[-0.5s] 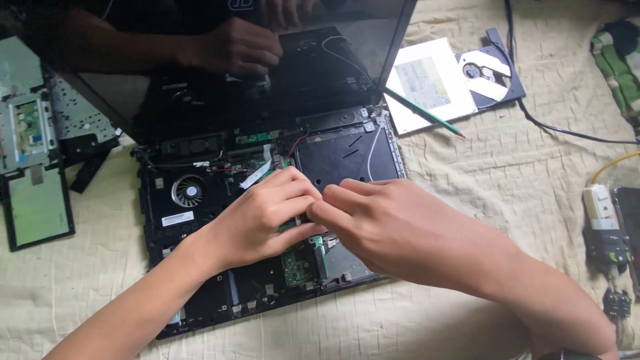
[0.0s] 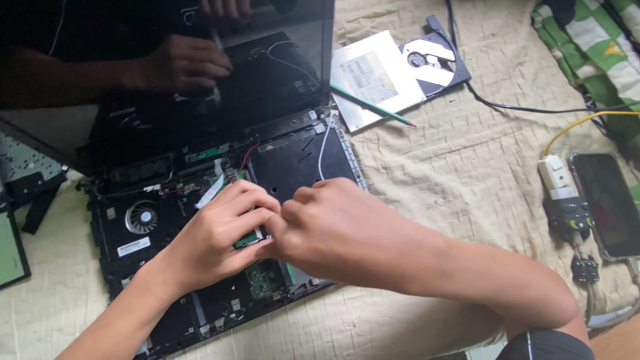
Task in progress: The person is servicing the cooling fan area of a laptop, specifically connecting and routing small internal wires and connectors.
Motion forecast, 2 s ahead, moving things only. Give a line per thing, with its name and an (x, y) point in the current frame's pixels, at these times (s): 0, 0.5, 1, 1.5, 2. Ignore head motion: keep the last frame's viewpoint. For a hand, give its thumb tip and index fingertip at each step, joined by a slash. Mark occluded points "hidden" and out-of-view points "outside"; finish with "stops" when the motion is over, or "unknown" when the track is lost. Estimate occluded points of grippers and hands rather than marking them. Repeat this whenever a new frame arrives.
small white screwdriver: (262, 232) (276, 232) stops
left hand: (284, 243)/(273, 227) (287, 240)/(288, 229) stops

